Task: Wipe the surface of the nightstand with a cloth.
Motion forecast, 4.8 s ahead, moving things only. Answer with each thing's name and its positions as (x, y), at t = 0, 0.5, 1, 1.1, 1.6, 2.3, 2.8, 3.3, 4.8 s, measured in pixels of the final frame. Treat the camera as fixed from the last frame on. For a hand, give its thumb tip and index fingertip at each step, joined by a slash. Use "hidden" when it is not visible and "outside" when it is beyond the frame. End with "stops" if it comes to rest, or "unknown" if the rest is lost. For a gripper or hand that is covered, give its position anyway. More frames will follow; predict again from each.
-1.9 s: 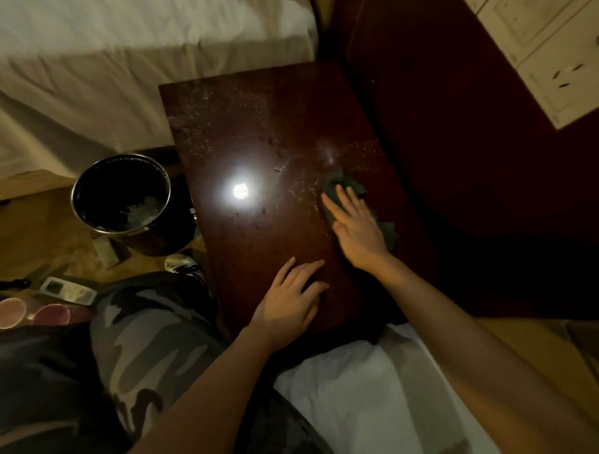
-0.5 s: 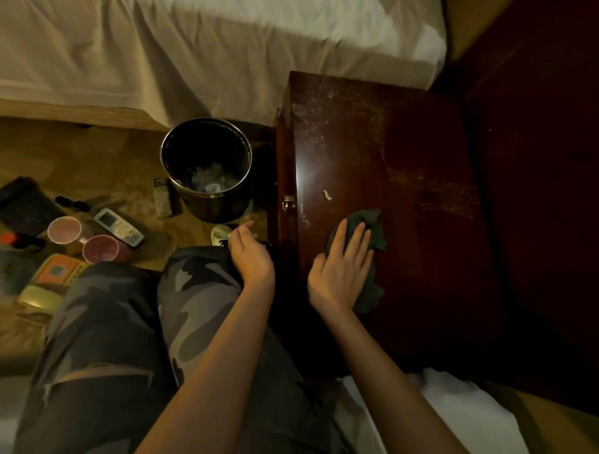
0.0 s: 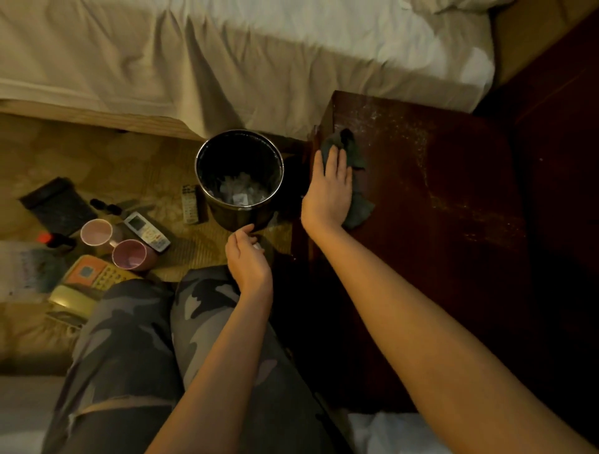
dark green cloth: (348, 178) (311, 172) (451, 287) (466, 324) (500, 319) (470, 226) (487, 231) (491, 235) (352, 129)
left hand: (237, 233)/(253, 225) (248, 227)/(259, 220) (358, 263)/(356, 250) (375, 270)/(372, 258) (402, 266)/(399, 251) (408, 256)/(398, 228) (400, 254)/(395, 230) (344, 214)/(344, 195) (297, 179)/(315, 179)
right hand: (318, 181)/(324, 145) (325, 149)/(320, 125) (450, 246)/(433, 251) (456, 284)/(452, 280) (472, 308)/(494, 283) (432, 227)/(439, 200) (448, 225)/(468, 203) (457, 213)/(477, 202) (318, 127)/(322, 111)

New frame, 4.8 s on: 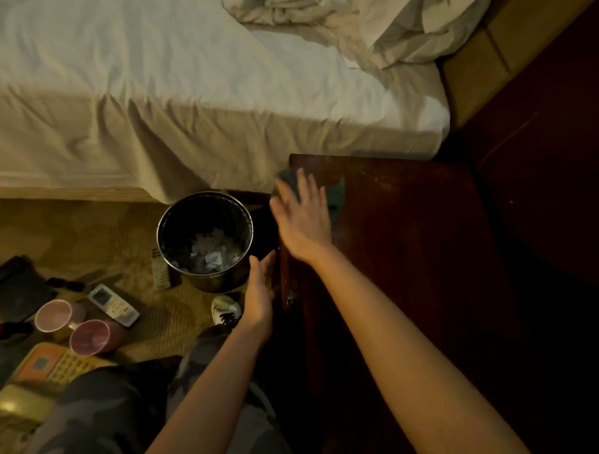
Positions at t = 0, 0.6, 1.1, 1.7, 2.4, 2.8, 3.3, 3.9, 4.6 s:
dark green cloth: (311, 195) (299, 154) (390, 200) (482, 196) (449, 170) (382, 164) (306, 190) (409, 402) (444, 371)
left hand: (256, 255)/(279, 248) (257, 252)/(276, 250) (324, 243)/(303, 212) (358, 226)/(343, 194) (355, 224)/(342, 194) (351, 216)/(334, 187) (234, 238)/(215, 222) (283, 331)/(278, 304) (311, 341)/(280, 305)
right hand: (272, 198)/(277, 178) (284, 158)/(285, 139) (369, 205)/(378, 181) (470, 194)/(492, 183) (429, 165)/(438, 148) (359, 163)/(365, 142) (276, 199)/(273, 186) (419, 360)/(408, 361) (424, 359)/(444, 341)

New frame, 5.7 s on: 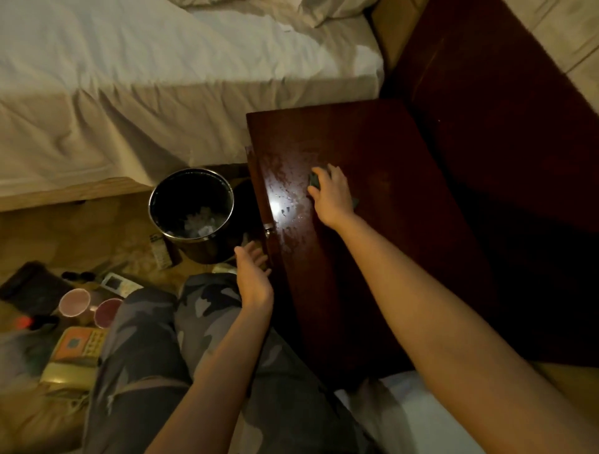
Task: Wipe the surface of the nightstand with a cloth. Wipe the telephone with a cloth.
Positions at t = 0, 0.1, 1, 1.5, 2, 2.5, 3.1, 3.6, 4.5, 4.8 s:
dark green cloth: (328, 187) (316, 186) (331, 319) (339, 380) (130, 305) outside (38, 332) (124, 341) (128, 369) (67, 359)
yellowed desk telephone: (75, 360) (75, 360) (75, 360) (75, 360) (75, 360) (75, 360) (75, 360) (89, 362) (82, 367) (12, 369)
yellowed telephone handset: (68, 375) (68, 375) (68, 375) (68, 375) (68, 375) (68, 375) (68, 375) (77, 378) (68, 380) outside
left hand: (237, 246)/(256, 239) (233, 246)/(255, 240) (222, 256)/(247, 256) (228, 280)/(251, 271) (102, 312)/(115, 291) outside outside/(6, 395) (74, 398)/(79, 402) (24, 408)/(49, 408) outside
right hand: (313, 184)/(318, 166) (300, 185)/(304, 166) (311, 325)/(302, 312) (331, 371)/(316, 364) (105, 301)/(115, 278) outside/(48, 350) (35, 305)/(31, 319) (116, 334)/(117, 335) (114, 365)/(116, 365) (55, 353)/(47, 357)

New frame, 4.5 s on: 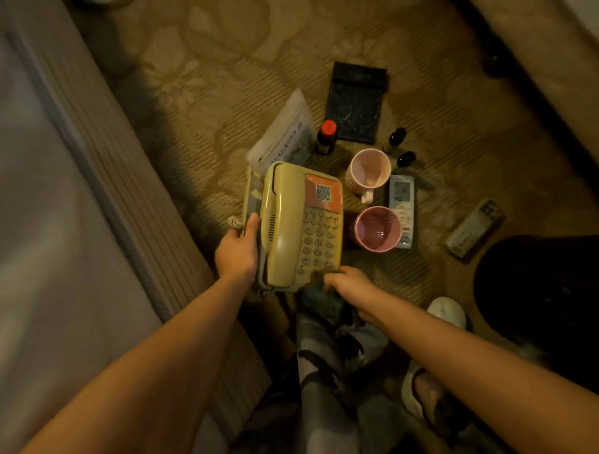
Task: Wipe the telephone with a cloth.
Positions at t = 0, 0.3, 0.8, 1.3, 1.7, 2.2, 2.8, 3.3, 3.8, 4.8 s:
dark green cloth: (324, 303) (391, 334) hidden hidden hidden hidden hidden hidden hidden hidden
yellowed desk telephone: (299, 227) (315, 208) hidden hidden hidden hidden hidden hidden hidden hidden
yellowed telephone handset: (284, 225) (285, 199) hidden hidden hidden hidden hidden hidden hidden hidden
left hand: (250, 212)/(253, 228) (241, 190)/(230, 205) unknown
right hand: (324, 284)/(320, 277) (389, 294)/(390, 304) unknown

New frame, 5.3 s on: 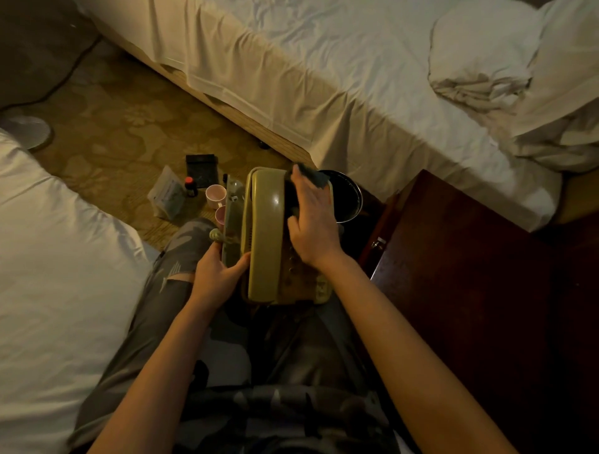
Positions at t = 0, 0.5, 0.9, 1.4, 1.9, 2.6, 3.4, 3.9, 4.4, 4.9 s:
dark green cloth: (309, 183) (309, 187) (302, 259) (315, 215) (323, 211) (326, 216) (316, 214) (307, 275) (325, 269) (319, 275)
left hand: (250, 250)/(239, 236) (252, 248)/(245, 236) (253, 243)/(251, 247) (255, 243)/(254, 250) (261, 240)/(260, 243) (261, 242)/(262, 245) (258, 242)/(260, 247) (262, 246)/(261, 251) (263, 245)/(265, 248) (262, 246)/(267, 255)
right hand: (290, 212)/(298, 167) (291, 215)/(300, 173) (289, 299)/(287, 253) (295, 243)/(298, 208) (314, 232)/(315, 203) (319, 233)/(320, 206) (295, 239)/(293, 214) (299, 317)/(290, 289) (333, 292)/(317, 284) (328, 300)/(311, 292)

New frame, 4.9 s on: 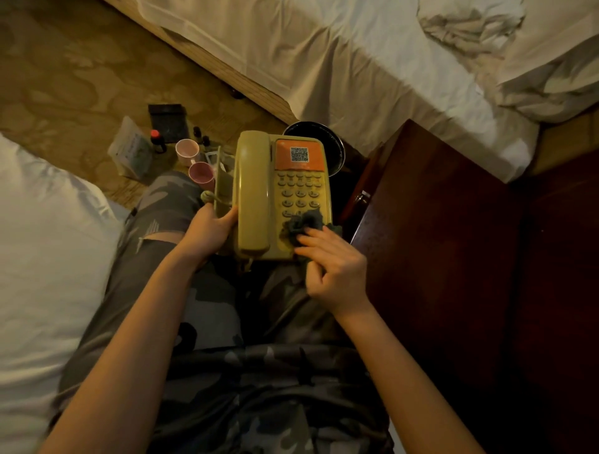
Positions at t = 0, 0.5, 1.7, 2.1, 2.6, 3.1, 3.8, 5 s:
dark green cloth: (306, 227) (315, 231) (295, 274) (311, 233) (281, 229) (293, 211) (299, 160) (315, 122)
yellowed telephone handset: (253, 192) (249, 192) (250, 191) (251, 190) (253, 191) (250, 193) (247, 190) (294, 174)
left hand: (243, 200)/(249, 209) (242, 197)/(248, 207) (241, 197)/(250, 207) (243, 196)/(251, 201) (245, 198)/(248, 204) (240, 199)/(245, 206) (237, 195)/(242, 203) (215, 189)/(234, 193)
right hand: (315, 252)/(298, 245) (323, 246)/(306, 245) (280, 283)/(275, 277) (303, 176)/(326, 160) (287, 257)/(284, 237) (307, 229)/(295, 213) (300, 169)/(302, 157) (288, 139)/(309, 112)

